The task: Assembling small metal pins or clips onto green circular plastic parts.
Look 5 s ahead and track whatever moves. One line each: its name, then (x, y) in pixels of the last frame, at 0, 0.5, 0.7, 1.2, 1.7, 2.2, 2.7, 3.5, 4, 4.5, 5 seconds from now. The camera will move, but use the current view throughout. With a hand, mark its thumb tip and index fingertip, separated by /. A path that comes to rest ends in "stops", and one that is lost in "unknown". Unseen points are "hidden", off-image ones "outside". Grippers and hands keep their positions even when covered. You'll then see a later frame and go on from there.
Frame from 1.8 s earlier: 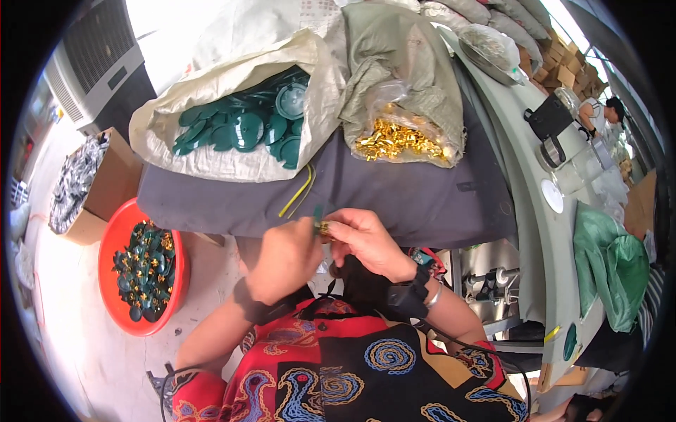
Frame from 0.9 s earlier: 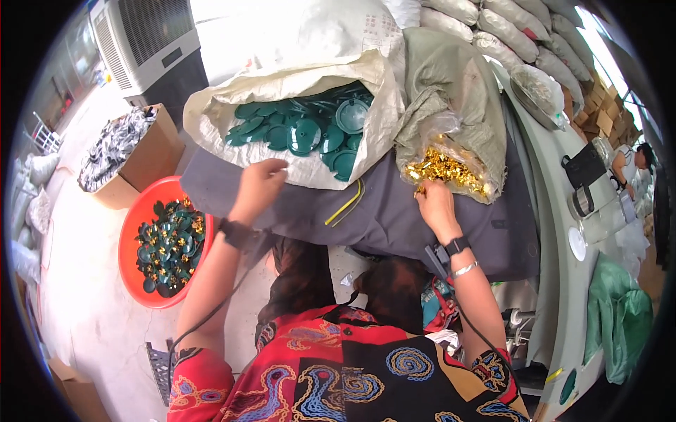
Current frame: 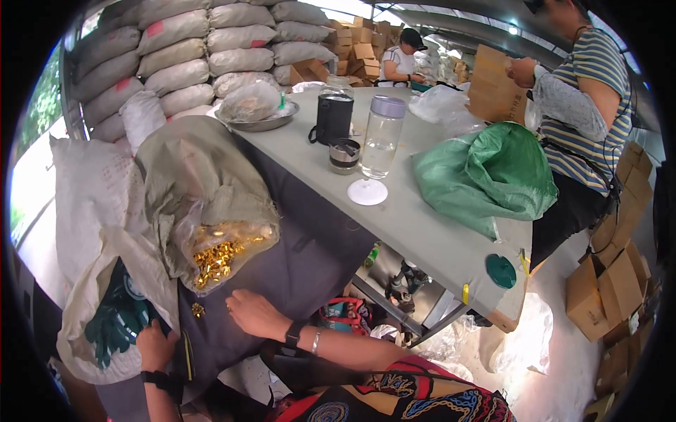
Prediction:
gold metal clip: hidden hidden (235, 306) (225, 352) (226, 360) hidden hidden hidden hidden hidden hidden
gold metal clip: (198, 309) (198, 309) (198, 309) (198, 309) (198, 309) (198, 309) (207, 316) (212, 318) (215, 320) (205, 363) (206, 356)
green plastic disc: hidden hidden hidden hidden hidden hidden hidden (151, 346) (150, 350) (186, 358) (204, 349)
left hand: (170, 337)/(156, 327) (153, 344)/(148, 344) (149, 340)/(146, 336) (225, 364)/(226, 362) (230, 376)/(225, 378) unknown
right hand: (235, 312)/(235, 306) (233, 314)/(233, 309) (240, 309)/(235, 304) (232, 357)/(218, 347) (225, 361)/(224, 364) (229, 281)/(227, 262) (219, 314)/(212, 306) (221, 325)/(222, 318) (223, 323)/(219, 314) (210, 362)/(203, 351) (219, 354)/(210, 343)

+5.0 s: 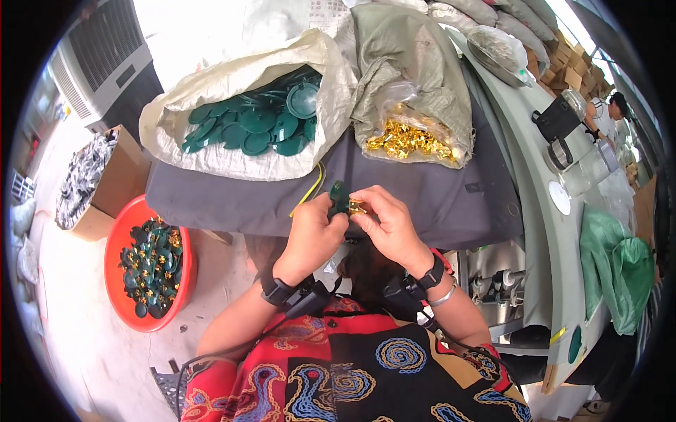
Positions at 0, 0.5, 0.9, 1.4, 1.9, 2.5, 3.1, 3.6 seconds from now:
gold metal clip: (356, 207) (345, 213) (145, 197) hidden hidden hidden hidden hidden
green plastic disc: (338, 199) (341, 202) (149, 203) hidden hidden hidden hidden hidden
gold metal clip: hidden hidden hidden (398, 168) (399, 177) (366, 206) (363, 215) (164, 196)
green plastic disc: hidden hidden hidden hidden hidden (347, 199) (355, 203) (164, 204)
left hand: (342, 216)/(343, 211) (335, 228)/(338, 216) (145, 207)/(146, 203) (236, 168)/(231, 154) (248, 147)/(244, 149) (349, 210)/(352, 211) (352, 229)/(356, 218) (164, 210)/(166, 207)
right hand: (354, 215)/(356, 198) (348, 213)/(340, 214) (399, 159)/(408, 140) (395, 173)/(402, 161) (398, 182)/(402, 171) (369, 213)/(365, 196) (364, 216)/(357, 217) (389, 163)/(394, 146)

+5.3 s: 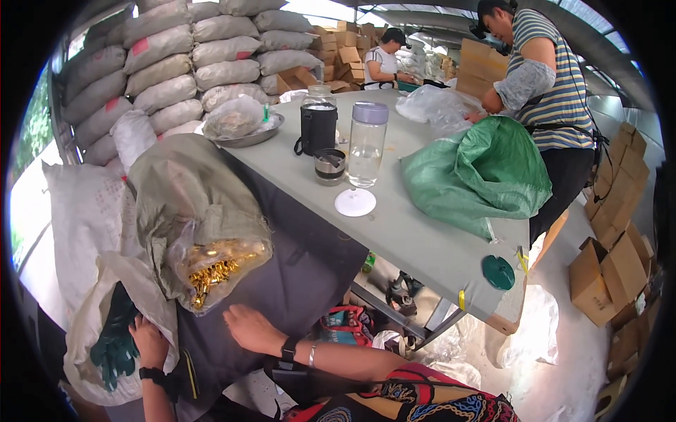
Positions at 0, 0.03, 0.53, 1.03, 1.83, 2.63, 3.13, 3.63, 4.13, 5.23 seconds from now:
green plastic disc: hidden hidden hidden (192, 373) (213, 376) (208, 385) (221, 371) hidden hidden hidden
gold metal clip: hidden hidden hidden (226, 342) (226, 369) (219, 386) (233, 379) hidden hidden hidden
left hand: (158, 333)/(155, 317) (158, 334)/(155, 319) (131, 313)/(128, 312) (202, 379)/(200, 365) (224, 384)/(221, 374) (222, 396)/(221, 388) (233, 386)/(225, 382) unknown
right hand: (234, 326)/(234, 321) (233, 325)/(233, 320) (240, 325)/(238, 320) (230, 344)/(221, 338) (232, 374)/(218, 367) (230, 387)/(216, 379) (227, 373)/(229, 378) (208, 338)/(210, 328) (233, 320)/(237, 314) (233, 327)/(236, 323)

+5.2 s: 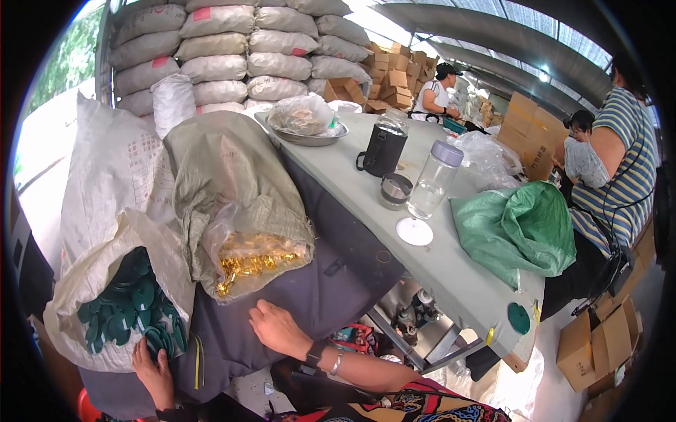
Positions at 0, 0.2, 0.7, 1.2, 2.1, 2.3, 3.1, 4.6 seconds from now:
green plastic disc: (156, 342) (156, 342) (158, 344) (157, 349) (160, 347) (158, 343) hidden (232, 368)
left hand: (160, 352)/(142, 339) (161, 352)/(141, 338) (170, 354)/(143, 335) (169, 362)/(143, 337) (169, 355)/(146, 335) (165, 352)/(144, 331) (167, 347)/(140, 331) (241, 379)/(243, 370)
right hand: (253, 322)/(259, 319) (254, 322)/(258, 318) (252, 321)/(258, 318) (252, 323)/(258, 320) (252, 271)/(249, 265) (265, 276)/(258, 270) (248, 324)/(250, 315) (252, 372)/(239, 359)

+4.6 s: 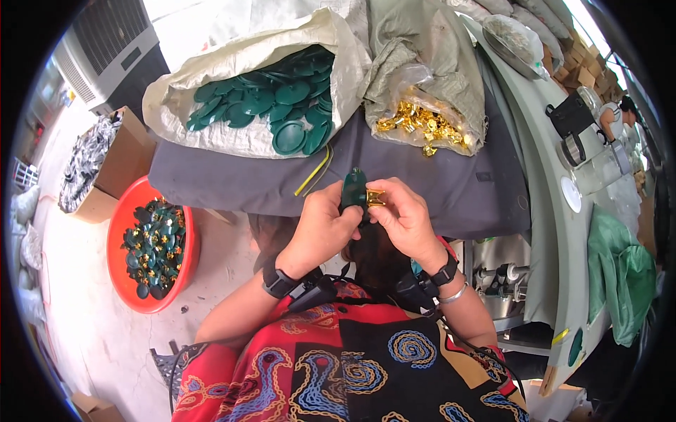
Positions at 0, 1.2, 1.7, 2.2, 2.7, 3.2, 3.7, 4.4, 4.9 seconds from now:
green plastic disc: (354, 193) (138, 212) hidden hidden hidden hidden hidden hidden hidden
gold metal clip: (374, 197) (141, 208) hidden hidden hidden hidden hidden hidden hidden
gold metal clip: (429, 151) hidden (427, 156) (396, 172) (372, 197) (368, 198) (134, 190) hidden hidden
green plastic disc: hidden hidden (298, 137) (315, 158) (349, 197) (354, 187) (136, 197) hidden hidden
left hand: (357, 207)/(365, 201) (149, 208)/(146, 209) (299, 151)/(290, 139) (312, 169)/(319, 168) (354, 207)/(360, 204) (349, 219)/(355, 192) (133, 197)/(140, 198) (315, 139)/(307, 126) (313, 153)/(293, 135)
right hand: (372, 208)/(372, 187) (431, 159)/(430, 142) (427, 163)/(427, 149) (394, 180)/(390, 161) (370, 206)/(367, 186) (362, 199)/(357, 198) (420, 139)/(429, 126) (430, 166)/(434, 156) (424, 174)/(426, 162)

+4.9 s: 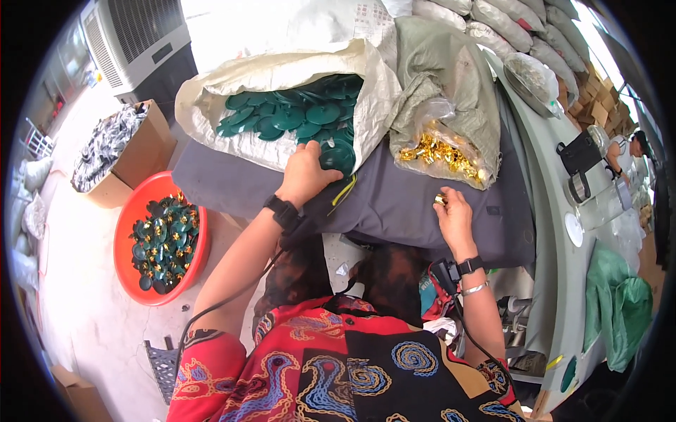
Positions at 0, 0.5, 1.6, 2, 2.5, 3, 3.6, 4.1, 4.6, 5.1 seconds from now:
gold metal clip: (440, 199) (389, 217) (162, 184) hidden hidden hidden hidden hidden hidden hidden
green plastic disc: (337, 161) (369, 208) (160, 192) hidden hidden hidden hidden hidden hidden hidden
green plastic disc: hidden (327, 158) (327, 158) (327, 158) (340, 176) (357, 201) (374, 216) (219, 183) hidden hidden
gold metal clip: hidden hidden hidden hidden (432, 198) (399, 211) (388, 222) (223, 177) hidden hidden
left hand: (336, 175)/(318, 155) (369, 222)/(374, 210) (157, 190)/(161, 190) (305, 172)/(299, 153) (329, 160)/(327, 154) (356, 212)/(363, 211) (375, 234)/(380, 227) (217, 196)/(220, 194) (147, 213)/(148, 212) (169, 202)/(170, 197)
right hand: (437, 204)/(440, 193) (382, 229)/(386, 210) (425, 164)/(433, 149) (435, 160)/(440, 152) (433, 203)/(433, 197) (397, 221)/(394, 207) (384, 230)/(389, 216) (420, 174)/(425, 170) (479, 158)/(482, 153) (449, 170)/(449, 146)

